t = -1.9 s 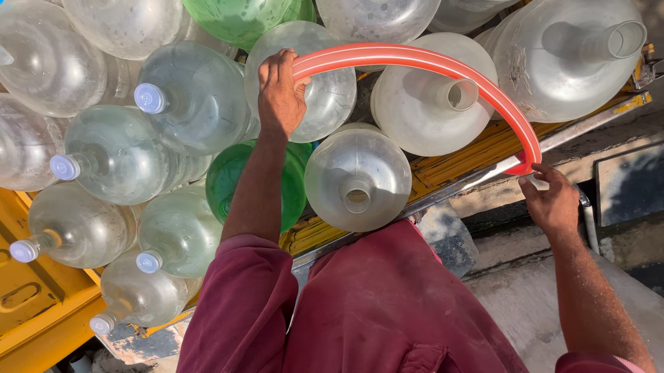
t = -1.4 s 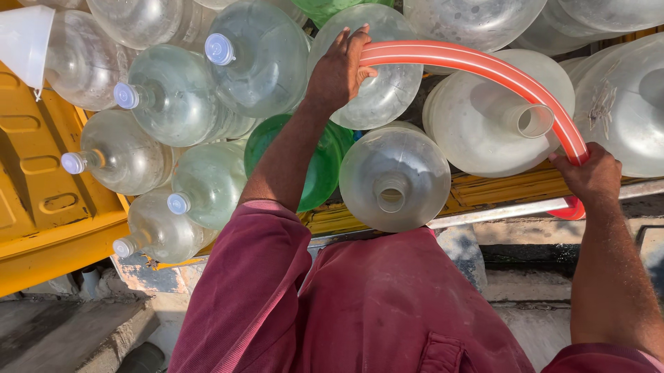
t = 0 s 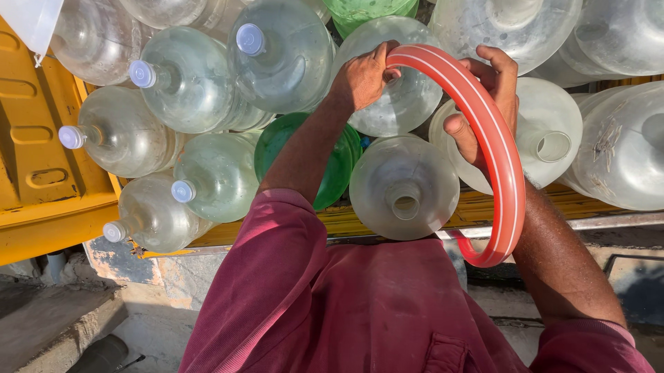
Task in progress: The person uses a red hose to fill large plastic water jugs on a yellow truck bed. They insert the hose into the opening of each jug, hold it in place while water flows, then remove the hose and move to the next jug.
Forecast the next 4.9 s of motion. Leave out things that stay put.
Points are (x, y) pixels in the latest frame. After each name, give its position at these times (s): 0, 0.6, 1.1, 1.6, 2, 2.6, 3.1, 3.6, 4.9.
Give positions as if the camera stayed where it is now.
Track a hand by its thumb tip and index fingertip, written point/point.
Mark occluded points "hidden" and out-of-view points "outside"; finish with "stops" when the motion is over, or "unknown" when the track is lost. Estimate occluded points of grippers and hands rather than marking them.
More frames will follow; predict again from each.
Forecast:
red hose with white stripes: (492, 130) (498, 175) (488, 180) (499, 173) (517, 171) (504, 173) (482, 175) (484, 178) (511, 197)
left hand: (396, 74)/(393, 49) (393, 93)/(403, 71) (392, 93)/(397, 70) (385, 79)/(396, 56) (390, 60)/(401, 38) (386, 71)/(409, 49) (356, 73)/(360, 44) (381, 39)/(392, 39) (401, 18)/(399, 43)
right hand: (449, 134)/(479, 63) (497, 207)/(468, 129) (480, 216)/(463, 142) (477, 208)/(461, 121) (502, 210)/(480, 111) (497, 200)/(475, 118) (491, 206)/(468, 131) (487, 221)/(470, 143) (509, 241)/(482, 126)

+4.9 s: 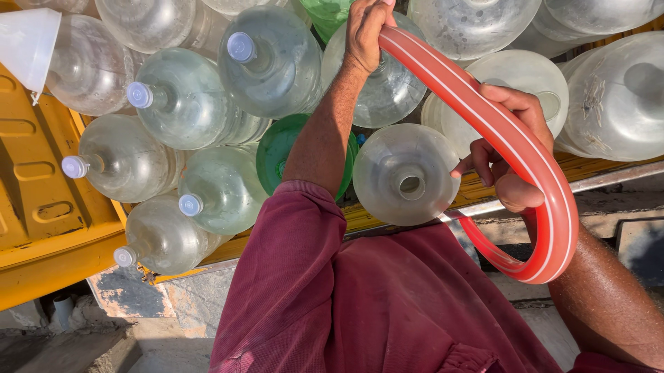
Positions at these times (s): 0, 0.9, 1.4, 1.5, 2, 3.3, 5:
red hose with white stripes: (529, 161) (566, 244) (516, 242) (513, 245) (485, 194) (628, 78) (539, 70)
left hand: outside/(387, 27) (407, 135)/(409, 149) (444, 222)/(449, 192) (463, 252)/(471, 203) (479, 212)/(476, 181) (497, 140)/(494, 101) (492, 91)/(472, 44)
right hand: (545, 199)/(490, 93) (556, 297)/(532, 209) (505, 249)/(483, 219) (496, 255)/(472, 214) (518, 235)/(519, 226) outside outside

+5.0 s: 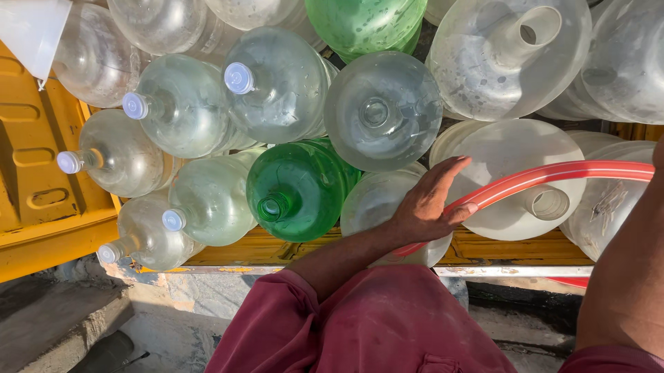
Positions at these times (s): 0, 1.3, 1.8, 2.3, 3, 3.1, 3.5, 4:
red hose with white stripes: (539, 174) (497, 171) stops
left hand: (477, 207)/(467, 154) (375, 89)/(369, 86) (373, 91)/(361, 97) (368, 141)/(359, 117) (400, 261)/(381, 224) (401, 261)/(382, 224) (404, 256)/(386, 222) (405, 255)/(387, 221)
right hand: (647, 72)/(656, 52) (440, 284)/(439, 269) (439, 277)/(439, 263) (379, 267)/(391, 234) (378, 253)/(386, 223) stops

